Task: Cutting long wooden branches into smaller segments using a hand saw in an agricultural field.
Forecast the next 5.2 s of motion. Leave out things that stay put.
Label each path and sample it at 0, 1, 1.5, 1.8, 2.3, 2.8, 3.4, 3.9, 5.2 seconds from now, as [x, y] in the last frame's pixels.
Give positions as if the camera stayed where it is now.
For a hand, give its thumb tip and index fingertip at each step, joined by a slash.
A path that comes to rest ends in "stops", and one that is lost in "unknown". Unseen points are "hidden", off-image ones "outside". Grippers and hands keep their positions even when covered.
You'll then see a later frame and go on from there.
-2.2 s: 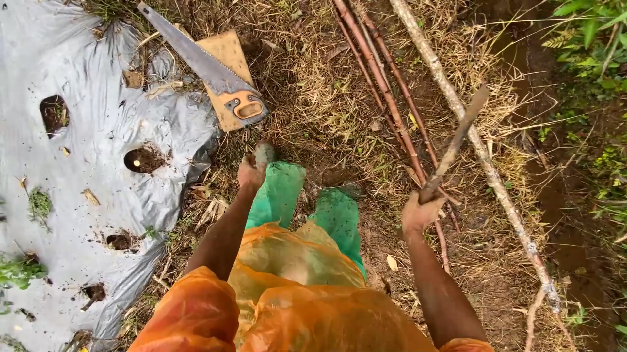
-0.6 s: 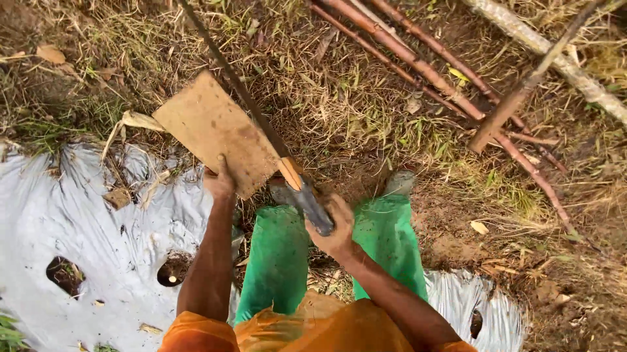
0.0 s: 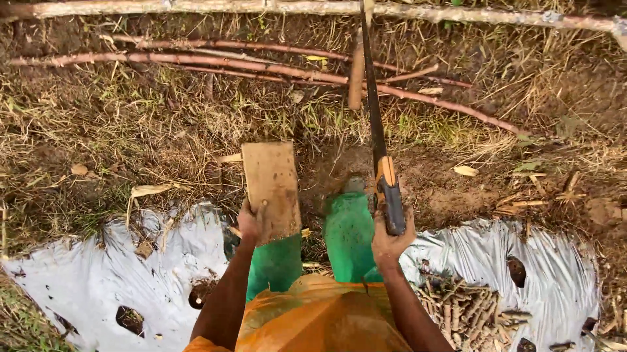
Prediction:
hand saw with orange and black handle: [378, 132] [449, 137] [473, 143] [482, 157] [457, 183] [448, 220] [460, 205] [461, 160] [449, 178]
machete with wooden handle: [361, 49] [361, 49] [361, 49] [361, 49] [361, 49] [361, 49] [361, 49] [361, 49] [344, 123]
right hand: [376, 211]/[391, 209] [437, 203]/[452, 207] [447, 203]/[452, 193] [451, 213]/[454, 206] [445, 213]/[459, 213] [432, 240]/[444, 235] [435, 239]/[456, 239] [442, 221]/[460, 223] [426, 157]/[441, 156]

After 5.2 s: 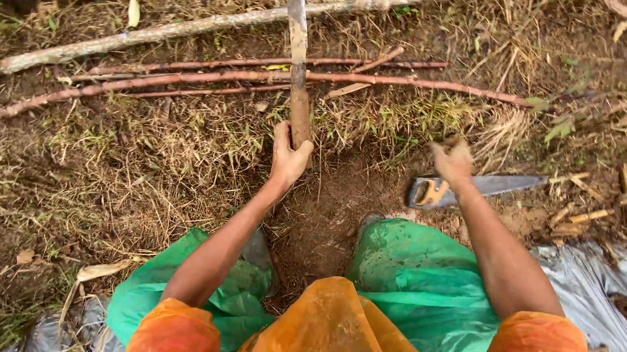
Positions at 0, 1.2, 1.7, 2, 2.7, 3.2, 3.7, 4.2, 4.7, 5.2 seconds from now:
hand saw with orange and black handle: [475, 189] [475, 189] [475, 189] [475, 189] [475, 189] [471, 188] [468, 188] [473, 186] [533, 211] [549, 195]
machete with wooden handle: [298, 64] outside outside outside outside stops
long reddish branch: [255, 76] [255, 76] [255, 76] [255, 76] [255, 76] [255, 76] [282, 76] [249, 110] [241, 105] [233, 108]
left hand: [310, 150]/[298, 126] [148, 143]/[138, 148] unknown
right hand: [427, 143]/[446, 141] outside outside outside [524, 253]/[519, 250] [398, 196]/[416, 197] [402, 196]/[418, 199] [415, 193]/[431, 188] [518, 201]/[532, 201] [516, 223]/[527, 226]

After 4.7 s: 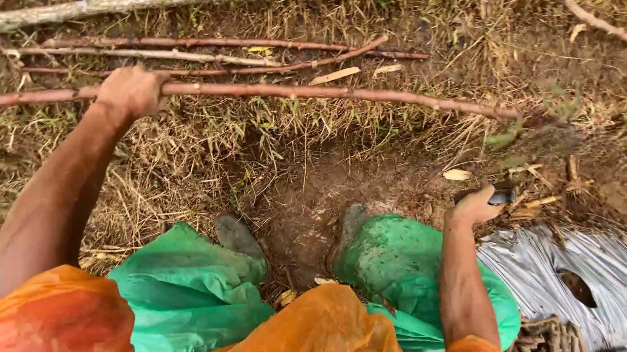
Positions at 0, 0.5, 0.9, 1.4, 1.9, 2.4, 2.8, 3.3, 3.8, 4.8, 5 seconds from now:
hand saw with orange and black handle: [495, 196] [510, 180] [514, 148] [482, 141] [508, 165] [449, 168] [449, 164] [451, 139] [444, 139] [441, 155] [444, 141]
long reddish branch: [216, 89] [206, 93] [214, 88] [214, 88] [214, 88] [214, 88] [251, 90] [248, 101] [259, 103] stops
left hand: [160, 94]/[157, 99] [186, 111]/[185, 96] [247, 117]/[239, 95] [299, 137]/[299, 104] [328, 143]/[323, 123] [378, 116]/[370, 99] [384, 96]/[363, 98] [374, 108]/[359, 109] [379, 107]/[362, 108] [373, 106]/[361, 106] [374, 107]/[361, 107]
right hand: [484, 187]/[495, 186] [484, 206]/[493, 208] [462, 207]/[470, 205] [450, 209]/[452, 212] [468, 240]/[471, 248] [426, 230]/[430, 243] [425, 233]/[430, 245] [431, 209]/[435, 218] [429, 208]/[434, 216] [427, 219]/[430, 228] [429, 208]/[432, 218]

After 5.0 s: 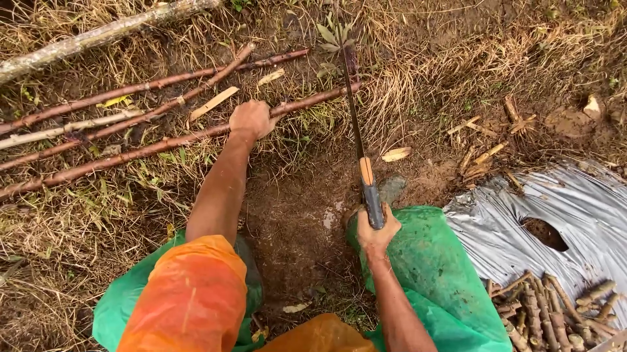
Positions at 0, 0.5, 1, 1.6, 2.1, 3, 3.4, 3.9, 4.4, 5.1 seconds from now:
hand saw with orange and black handle: [357, 135] [357, 122] [375, 137] [379, 158] [388, 164] [352, 149] [354, 144] [359, 144] [352, 159] [350, 165]
long reddish branch: [162, 146] [166, 143] [163, 145] [159, 133] [159, 151] [145, 157] [151, 164] [151, 169] [147, 173] [147, 174]
left hand: [276, 119]/[263, 122] [276, 117]/[264, 121] [288, 121]/[266, 127] [267, 111]/[256, 104] [301, 115]/[282, 131] [266, 120]/[255, 114] [269, 121]/[259, 118] [270, 126]/[260, 122] stops
right hand: [362, 211]/[367, 221] [356, 201]/[360, 209] [373, 224]/[375, 234] [376, 247]/[382, 257] [391, 256]/[400, 267] [359, 224]/[365, 231] [356, 225]/[362, 233] [359, 227]/[364, 236] [364, 233]/[368, 243] [362, 235]/[368, 243]

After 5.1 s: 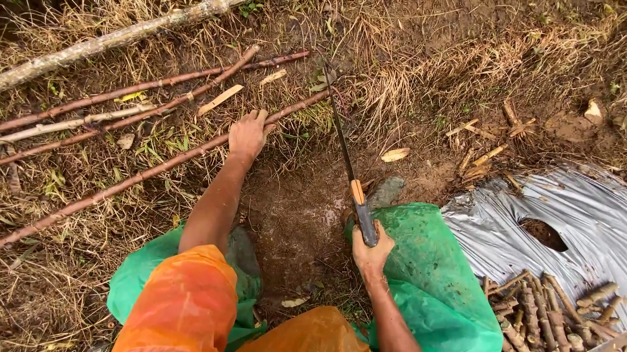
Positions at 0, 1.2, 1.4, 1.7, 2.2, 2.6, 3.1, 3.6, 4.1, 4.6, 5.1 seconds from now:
hand saw with orange and black handle: [347, 161] [350, 163] [356, 172] [374, 180] [370, 171] [377, 134] [434, 109] [441, 147] [423, 153] [403, 171] [424, 167]
long reddish branch: [157, 170] [156, 168] [158, 168] [159, 168] [135, 175] [119, 162] [120, 160] [75, 179] [81, 171] [110, 160] [99, 165]
left hand: [272, 127]/[262, 123] [271, 126]/[262, 124] [274, 125]/[263, 124] [274, 125]/[262, 122] [240, 136]/[232, 127] [221, 120]/[211, 115] [196, 124]/[208, 115] [149, 163]/[124, 132] [121, 192]/[88, 161] [149, 203]/[126, 165] [176, 195]/[155, 157]
right hand: [358, 228]/[364, 236] [360, 234]/[364, 241] [371, 247]/[373, 255] [381, 251]/[383, 259] [391, 247]/[393, 244] [405, 211]/[409, 219] [438, 170]/[450, 169] [465, 147]/[467, 156] [444, 143]/[436, 146] [403, 158]/[401, 159] [404, 169]/[401, 174]

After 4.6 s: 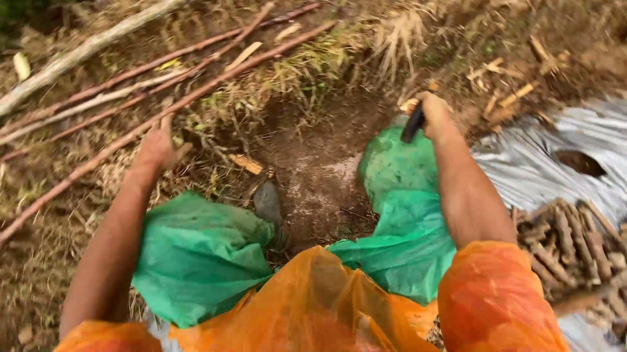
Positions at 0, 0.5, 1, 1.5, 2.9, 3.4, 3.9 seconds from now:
hand saw with orange and black handle: [419, 110] [437, 92] [448, 84] [481, 36] hidden [472, 58] outside
long reddish branch: [157, 117] [139, 121] stops
thick pale branch: [83, 49] [83, 49] [83, 49] [83, 49] hidden hidden outside
left hand: [191, 147]/[170, 117] [212, 144]/[192, 115] [195, 138]/[170, 109] [176, 139]/[143, 122] unknown
right hand: [418, 95]/[416, 98] [417, 97]/[414, 103] [430, 95]/[432, 101] [459, 58]/[462, 59] unknown

